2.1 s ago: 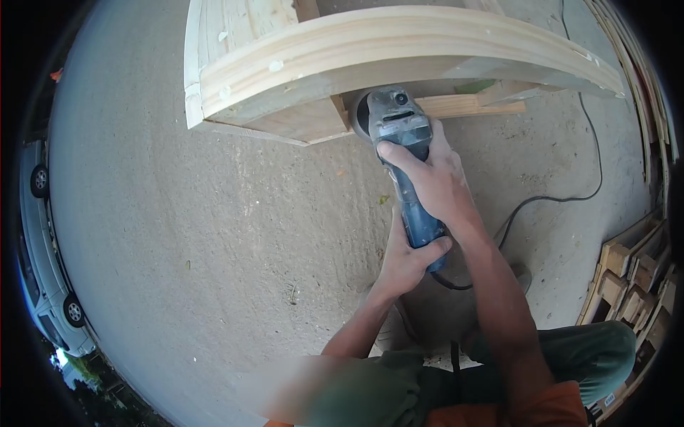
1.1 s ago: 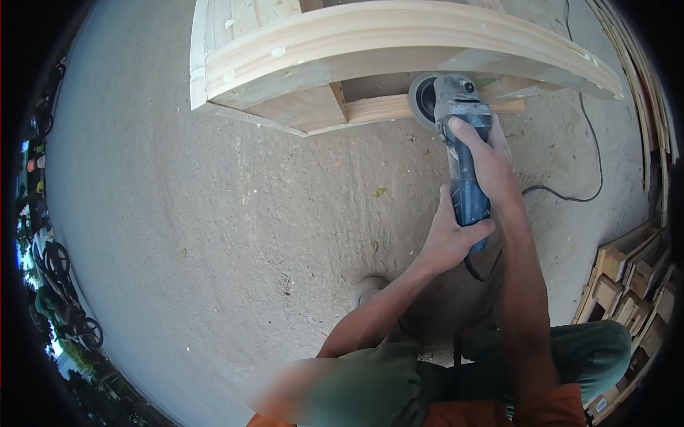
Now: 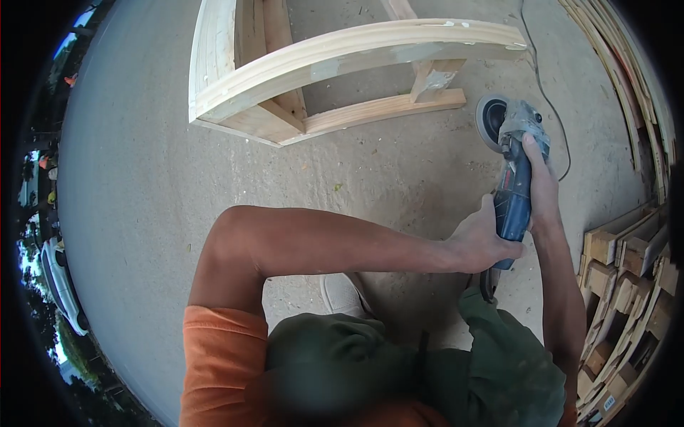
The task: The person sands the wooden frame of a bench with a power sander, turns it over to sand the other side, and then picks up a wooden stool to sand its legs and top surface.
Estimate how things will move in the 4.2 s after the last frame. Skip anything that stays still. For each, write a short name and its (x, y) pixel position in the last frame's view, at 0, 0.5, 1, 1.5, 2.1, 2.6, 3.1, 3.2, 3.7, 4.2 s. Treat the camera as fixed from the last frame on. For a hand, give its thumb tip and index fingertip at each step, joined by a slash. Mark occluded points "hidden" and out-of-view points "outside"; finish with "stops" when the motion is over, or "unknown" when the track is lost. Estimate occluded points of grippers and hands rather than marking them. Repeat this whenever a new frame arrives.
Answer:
blue power sander: (517, 171) (505, 130) (488, 128) (487, 125) (485, 126) (485, 129) (493, 127) (485, 128) (523, 127) (486, 130)
left hand: (525, 244)/(495, 210) (533, 181)/(502, 165) (519, 169)/(492, 158) (520, 163)/(493, 154) (520, 162)/(493, 149) (517, 166)/(491, 155) (520, 166)/(494, 153) (519, 164)/(494, 153) (542, 170)/(518, 153) (516, 169)/(489, 156)
right hand: (525, 136)/(512, 145) (504, 106)/(502, 107) (481, 102)/(483, 101) (480, 100)/(484, 96) (479, 103)/(485, 97) (480, 102)/(484, 98) (485, 98)/(487, 97) (481, 104)/(489, 99) (521, 95)/(518, 99) (480, 101)/(484, 98)

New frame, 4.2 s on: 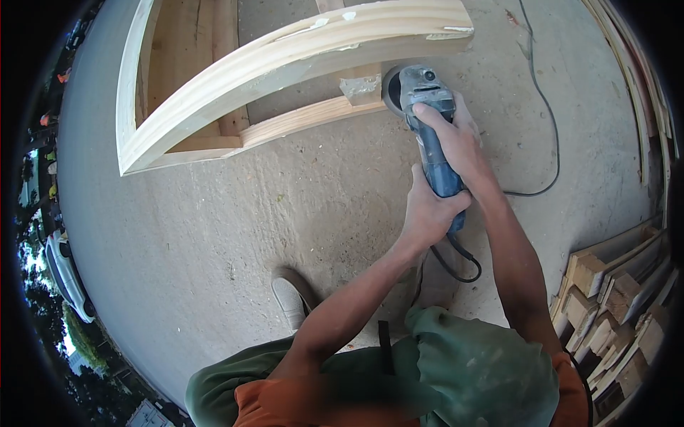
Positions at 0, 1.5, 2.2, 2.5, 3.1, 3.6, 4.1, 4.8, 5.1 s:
blue power sander: (433, 143) (612, 130) hidden (367, 263) (419, 144) (399, 142) (394, 141) (403, 139) (433, 136)
left hand: (468, 195)/(440, 172) (618, 227)/(594, 163) unknown
right hand: (418, 108)/(439, 97) (628, 87)/(608, 96) unknown

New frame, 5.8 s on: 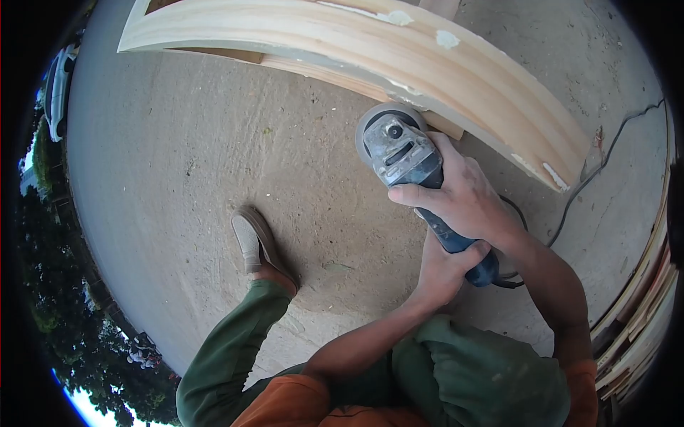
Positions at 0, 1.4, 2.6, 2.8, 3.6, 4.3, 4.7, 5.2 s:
blue power sander: (421, 187) (581, 250) (560, 359) (568, 344) (566, 335) (562, 330) (560, 331) (560, 343)
left hand: (484, 245)/(470, 214) (550, 319)/(537, 271) (396, 96)/(400, 17) (394, 83)/(392, 23) (397, 82)/(395, 18) (399, 93)/(401, 21) (398, 82)/(402, 10) (393, 89)/(406, 19)
right hand: (397, 195)/(421, 140) (606, 239)/(593, 215) (629, 341)/(589, 308) (630, 324)/(592, 296) (634, 324)/(590, 283) (621, 319)/(581, 288) (623, 320)/(584, 286) (621, 334)/(579, 301)

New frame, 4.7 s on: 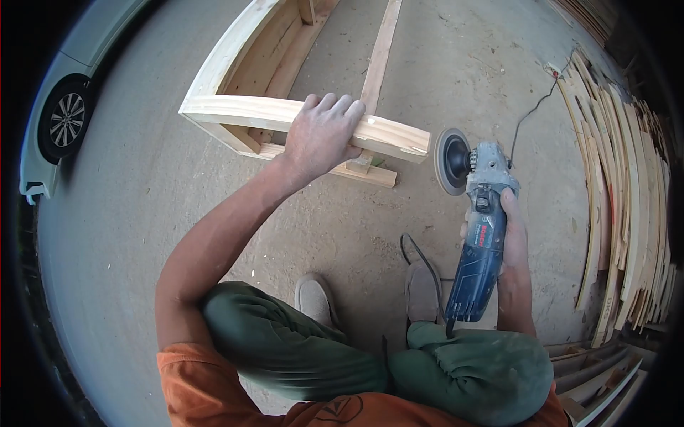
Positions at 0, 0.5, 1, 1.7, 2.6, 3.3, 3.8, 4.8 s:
blue power sander: (483, 222) (484, 222) (483, 224) (429, 216) stops
left hand: (353, 143)/(352, 112) (352, 147)/(354, 116) (373, 157)/(368, 116) (354, 130)/(341, 85) (351, 132)/(337, 92) (353, 138)/(334, 90) (348, 141)/(337, 93) (339, 127)/(325, 86)
right hand: (511, 186)/(478, 194) (512, 188)/(475, 196) (508, 194)/(476, 200) (435, 188)/(428, 187) (435, 196)/(429, 194) (432, 195)/(427, 192) (437, 198)/(431, 196) (436, 200)/(431, 194)

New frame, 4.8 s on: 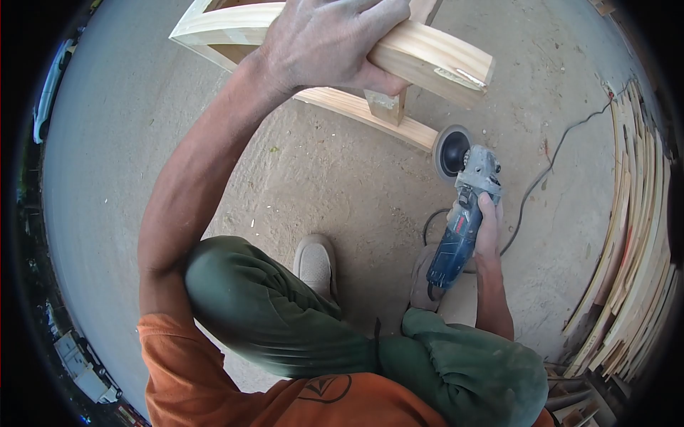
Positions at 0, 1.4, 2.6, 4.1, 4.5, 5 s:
blue power sander: (465, 210) (534, 236) (571, 250) (550, 226) (547, 243) (532, 272)
left hand: (397, 80)/(389, 20) (456, 136)/(475, 91) (541, 292)/(547, 247) (516, 260)/(526, 213) (513, 282)/(520, 236) (518, 298)/(529, 261)
right hand: (480, 194)/(474, 182) (566, 225)/(538, 215) (584, 249)/(568, 236) (552, 218)/(537, 221) (547, 236)/(538, 241) (539, 262)/(530, 262)

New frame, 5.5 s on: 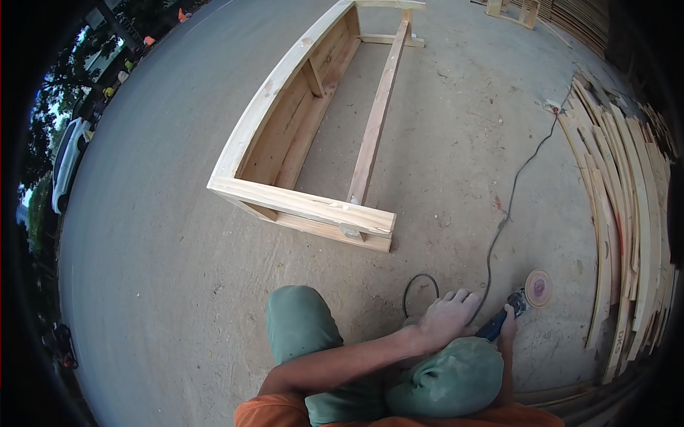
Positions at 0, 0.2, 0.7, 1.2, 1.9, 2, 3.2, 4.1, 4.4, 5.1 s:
wooden bench frame: (315, 126) (315, 126) (315, 126) (315, 126) (315, 126) (315, 126) (315, 126) (337, 80) (325, 78) (353, 65)
left hand: (472, 331)/(477, 295) (467, 327)/(472, 292) (453, 320)/(458, 287) (417, 305)/(421, 289) (375, 388)/(352, 346) outside/(243, 387) (107, 248)/(123, 269) (228, 139)/(227, 149) (270, 138)/(275, 161) (282, 68)/(287, 98)
right hand: (508, 305)/(501, 312) (508, 306)/(499, 314) (504, 305)/(502, 321) (508, 273)/(495, 278) (427, 377)/(448, 361) (420, 410)/(451, 387) (496, 199)/(494, 294) (270, 86)/(276, 111) (279, 74)/(270, 99) outside/(351, 27)

